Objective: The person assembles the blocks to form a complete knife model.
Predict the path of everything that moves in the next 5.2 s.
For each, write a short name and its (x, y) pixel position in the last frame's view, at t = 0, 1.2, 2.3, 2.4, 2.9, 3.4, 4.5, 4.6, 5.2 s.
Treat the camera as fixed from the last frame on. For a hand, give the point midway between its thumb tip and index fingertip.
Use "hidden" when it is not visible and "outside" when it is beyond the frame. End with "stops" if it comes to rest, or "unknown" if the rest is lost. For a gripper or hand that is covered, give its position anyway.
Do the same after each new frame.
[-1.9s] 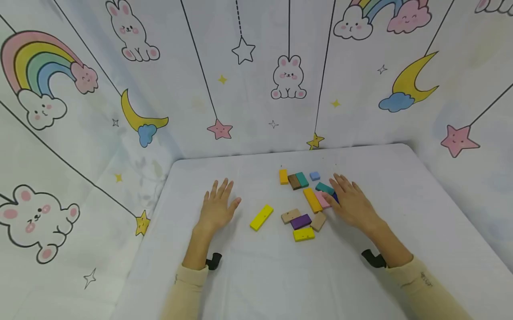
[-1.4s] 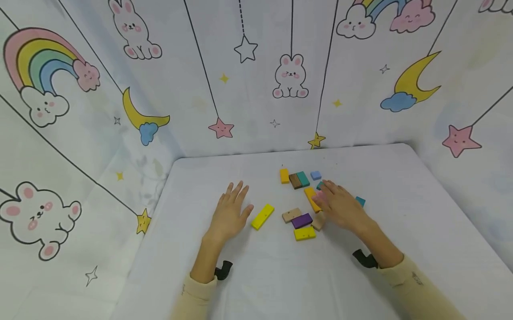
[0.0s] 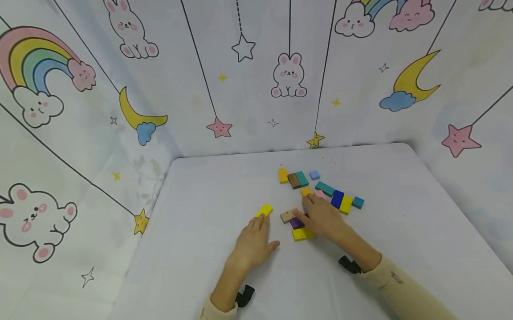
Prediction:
long yellow block: (261, 215) (251, 212) (247, 203) (246, 202) (246, 198) (246, 196) (246, 190) stops
long orange block: (309, 195) (300, 196) (289, 197) (287, 196) (284, 196) (282, 194) (274, 188) (274, 188) (269, 186)
left hand: (275, 230) (264, 225) (258, 216) (257, 215) (256, 211) (255, 208) (256, 201) (256, 201) (255, 197)
right hand: (300, 206) (289, 211) (284, 212) (284, 212) (283, 211) (281, 209) (273, 200) (272, 200) (269, 197)

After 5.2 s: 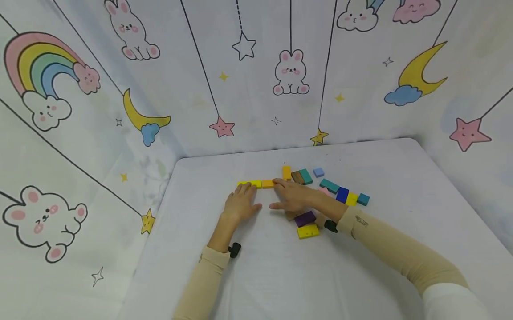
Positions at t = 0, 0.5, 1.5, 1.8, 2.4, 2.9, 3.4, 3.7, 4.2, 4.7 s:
right hand: (273, 196) (271, 192) (272, 190) (272, 187) (287, 174) (289, 178) (291, 182) (292, 184) (295, 185) (294, 188)

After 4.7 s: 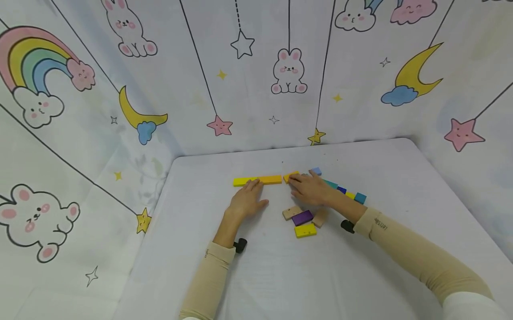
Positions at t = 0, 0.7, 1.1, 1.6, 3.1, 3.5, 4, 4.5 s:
right hand: (292, 187) (286, 188) (284, 187) (283, 187) (309, 186) (309, 191) stops

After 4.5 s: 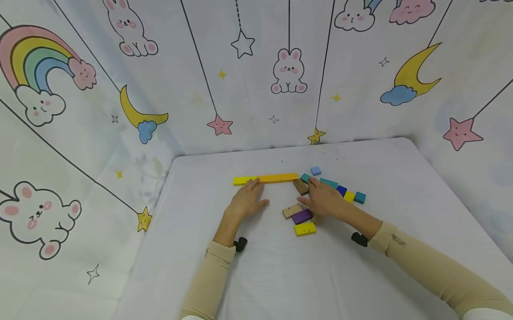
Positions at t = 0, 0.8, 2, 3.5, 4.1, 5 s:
right hand: (307, 191) (306, 190) (304, 187) (302, 187) (300, 190) (297, 198)

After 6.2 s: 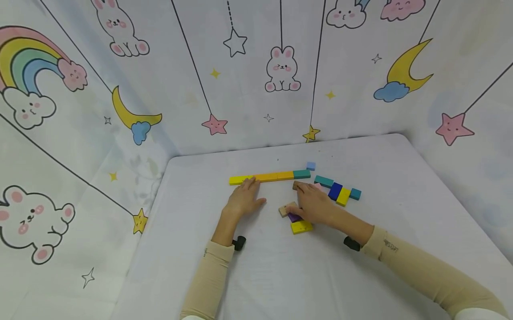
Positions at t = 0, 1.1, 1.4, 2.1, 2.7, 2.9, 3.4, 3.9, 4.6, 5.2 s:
dark brown block: (300, 187) (303, 185) (305, 185) (311, 182) (317, 181) (320, 180) (320, 178) (319, 174) stops
teal block: (324, 181) (324, 181) (324, 181) (326, 178) (331, 177) stops
right hand: (293, 200) (299, 196) (301, 195) (307, 192) (313, 189) (316, 188) (317, 185) (316, 182) stops

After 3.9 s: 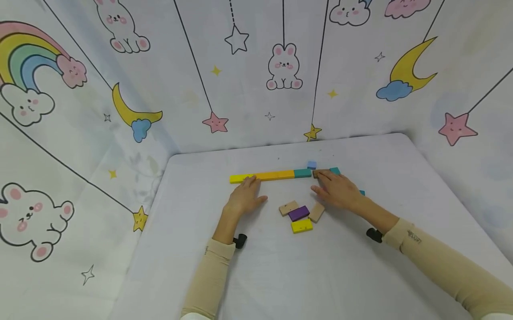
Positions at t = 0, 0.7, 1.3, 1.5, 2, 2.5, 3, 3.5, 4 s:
right hand: (317, 181) (316, 179) (316, 179) (316, 180) (313, 182) (300, 198) (293, 219) (291, 226) (288, 220)

